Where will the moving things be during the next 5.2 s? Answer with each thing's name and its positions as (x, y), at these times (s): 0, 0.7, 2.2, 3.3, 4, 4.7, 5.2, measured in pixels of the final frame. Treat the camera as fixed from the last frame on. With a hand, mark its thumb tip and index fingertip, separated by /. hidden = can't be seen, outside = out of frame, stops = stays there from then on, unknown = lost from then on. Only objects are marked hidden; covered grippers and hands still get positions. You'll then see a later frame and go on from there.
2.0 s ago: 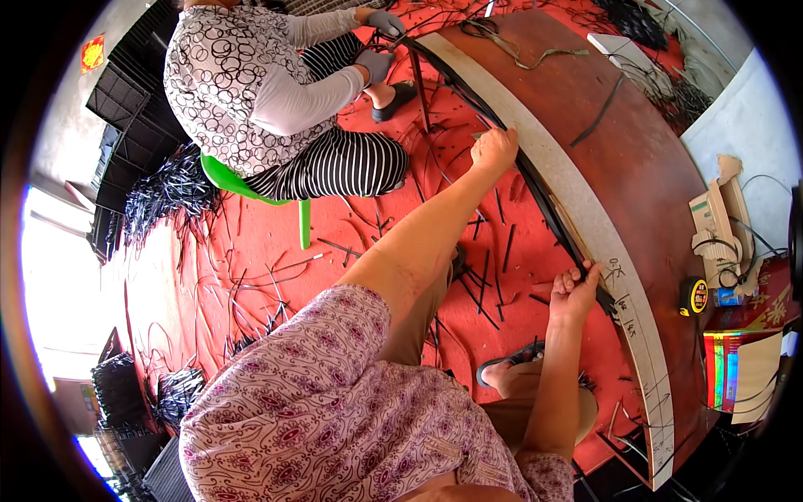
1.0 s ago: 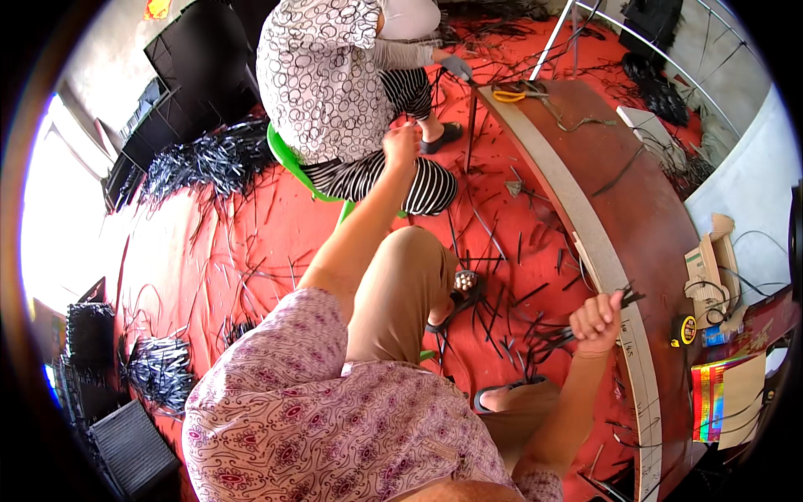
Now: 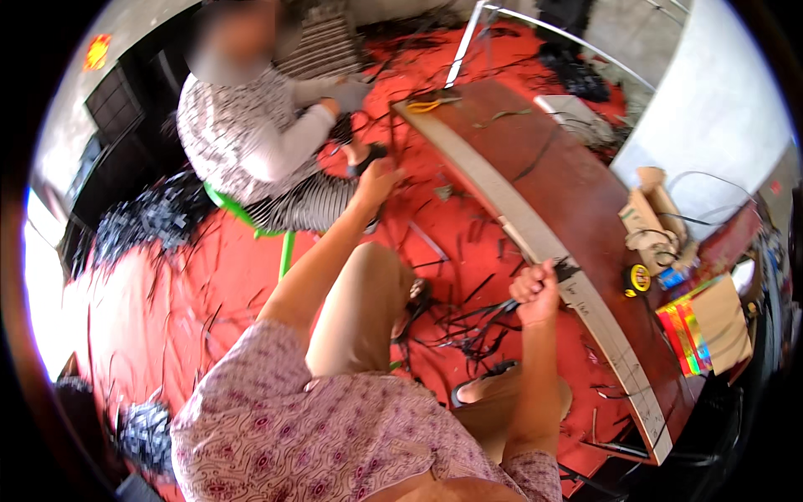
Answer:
bundle of black plastic strips: hidden hidden (467, 205) (465, 192) (463, 191) (461, 190) (469, 226)
left hand: (398, 171)/(393, 164) (380, 148)/(370, 137) (501, 251)/(505, 245) (528, 273)/(525, 264) (530, 273)/(526, 265) (530, 274)/(523, 266) (532, 274)/(529, 272)
right hand: (549, 258)/(539, 279) (552, 250)/(540, 271) (525, 270)/(522, 271) (547, 267)/(540, 275) (546, 267)/(538, 276) (547, 266)/(538, 276) (549, 261)/(544, 273)

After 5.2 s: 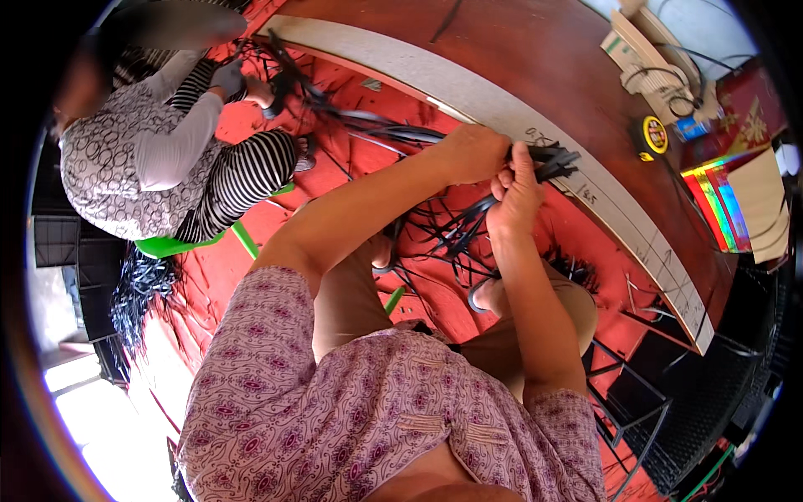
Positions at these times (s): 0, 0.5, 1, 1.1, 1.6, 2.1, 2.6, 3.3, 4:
bundle of black plastic strips: (474, 213) (486, 220) (471, 191) (470, 181) (464, 213) (463, 214) (454, 212) (449, 208) (444, 238)
left hand: (505, 164)/(501, 161) (517, 180)/(510, 165) (477, 176)/(484, 122) (420, 149)/(420, 102) (222, 190)/(232, 179) (251, 198)/(264, 191) (424, 136)/(417, 131) (452, 100)/(467, 109) (470, 173)/(477, 149)
right hand: (523, 145)/(521, 163) (541, 142)/(525, 138) (567, 125)/(549, 144) (568, 122)/(550, 141) (548, 122)/(532, 143) (547, 118)/(530, 142) (536, 111)/(520, 135) (494, 115)/(485, 145) (446, 153)/(446, 149)

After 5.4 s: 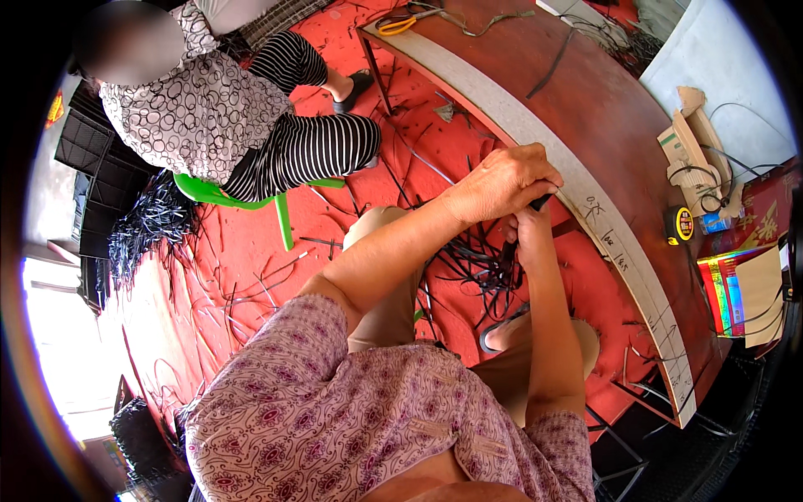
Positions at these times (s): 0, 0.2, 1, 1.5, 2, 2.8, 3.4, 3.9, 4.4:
left hand: (551, 190)/(557, 181) (558, 186)/(563, 168) (576, 195)/(570, 150) (548, 178)/(550, 161) (548, 168)/(559, 165) (555, 174)/(567, 171) (555, 176)/(568, 175) stops
right hand: (512, 195)/(516, 201) (520, 190)/(521, 196) (535, 185)/(533, 202) (502, 180)/(505, 181) (495, 177)/(507, 159) (503, 181)/(515, 172) (504, 184)/(513, 177) (504, 186)/(510, 175) (496, 185)/(504, 177)

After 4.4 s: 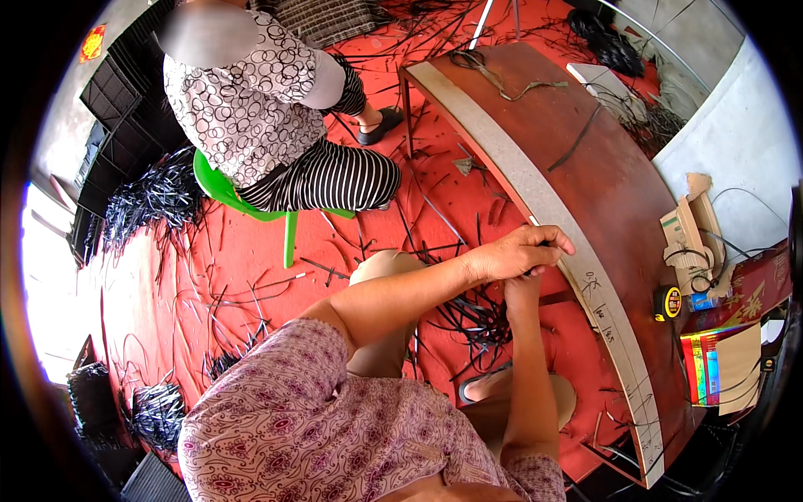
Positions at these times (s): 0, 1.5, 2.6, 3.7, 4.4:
bundle of black plastic strips: (499, 320) (499, 316) (499, 314) (498, 312) (520, 308)
left hand: (559, 257)/(570, 256) (561, 261)/(574, 259) (560, 262)/(573, 260) (561, 260)/(572, 259) (441, 245)/(497, 179)
right hand: (506, 252)/(514, 245) (514, 254)/(523, 243) (513, 255)/(520, 248) (513, 253)/(521, 246) (540, 247)/(531, 248)

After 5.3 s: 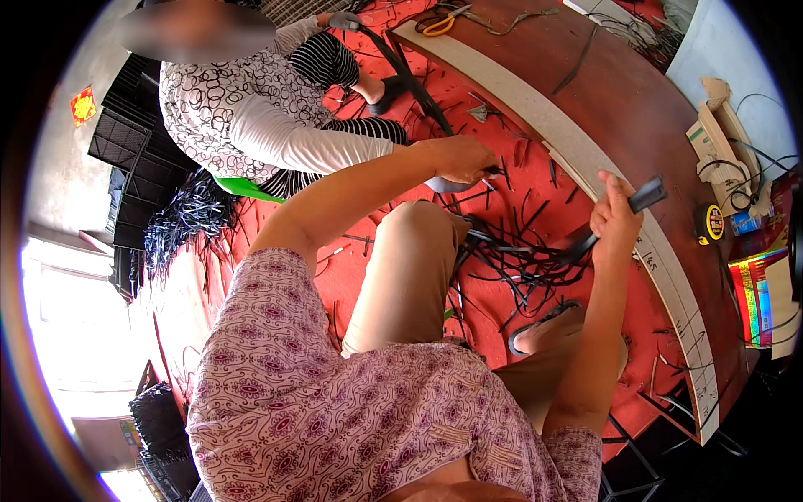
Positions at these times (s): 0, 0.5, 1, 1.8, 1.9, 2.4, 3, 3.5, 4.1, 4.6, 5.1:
bundle of black plastic strips: (575, 251) (592, 264) (622, 272) (612, 282) (611, 281) (607, 280) (605, 280) (605, 280) (608, 277) (604, 259) (597, 248)
bundle of black plastic strips: (424, 98) (424, 110) (494, 134) (513, 123) (512, 123) (508, 117) (511, 118) (511, 117) (547, 187) hidden hidden
left hand: (490, 178)/(489, 171) (489, 174)/(473, 179) (578, 213)/(566, 205) (606, 237)/(600, 229) (605, 237)/(600, 229) (605, 235)/(602, 226) (604, 235)/(602, 226) (604, 235)/(601, 226) (633, 199)/(624, 216) (635, 199)/(632, 220) (641, 203)/(634, 217)
right hand: (614, 176)/(603, 176) (647, 196)/(635, 196) (692, 223)/(679, 220) (685, 234)/(671, 231) (682, 233)/(668, 231) (675, 230)/(660, 228) (672, 229)/(658, 228) (670, 228)/(654, 227) (651, 222)/(645, 222) (604, 233)/(614, 228) (616, 219)/(615, 214)

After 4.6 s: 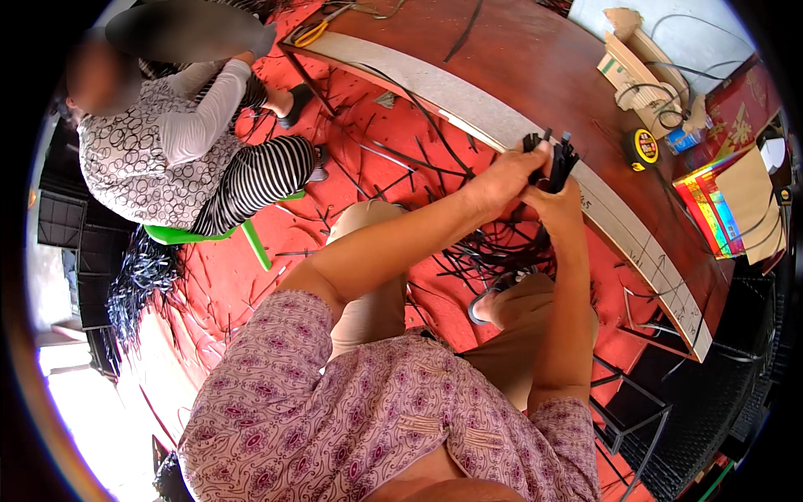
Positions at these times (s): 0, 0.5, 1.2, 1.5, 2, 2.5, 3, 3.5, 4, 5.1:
bundle of black plastic strips: (527, 213) (516, 205) (517, 221) (538, 226) (554, 222) (543, 220) (540, 217) (538, 222) (525, 230) (523, 204)
bundle of black plastic strips: hidden hidden hidden (303, 82) (399, 105) (392, 97) (397, 98) (407, 102) (436, 167) hidden
left hand: (545, 145)/(548, 167) (550, 148)/(549, 164) (363, 94)/(379, 85) (378, 162)/(369, 150) (518, 152)/(492, 150) (528, 157)/(502, 157) (527, 157)/(502, 157) (526, 153)/(500, 153) (543, 129)/(534, 160) (436, 148)/(432, 142)
right hand: (520, 188)/(532, 179) (529, 170)/(528, 165) (585, 154)/(573, 172) (608, 157)/(595, 176) (631, 165)/(616, 181) (622, 158)/(609, 176) (607, 153)/(593, 170) (605, 158)/(595, 175) (547, 155)/(552, 158) (586, 143)/(574, 163)

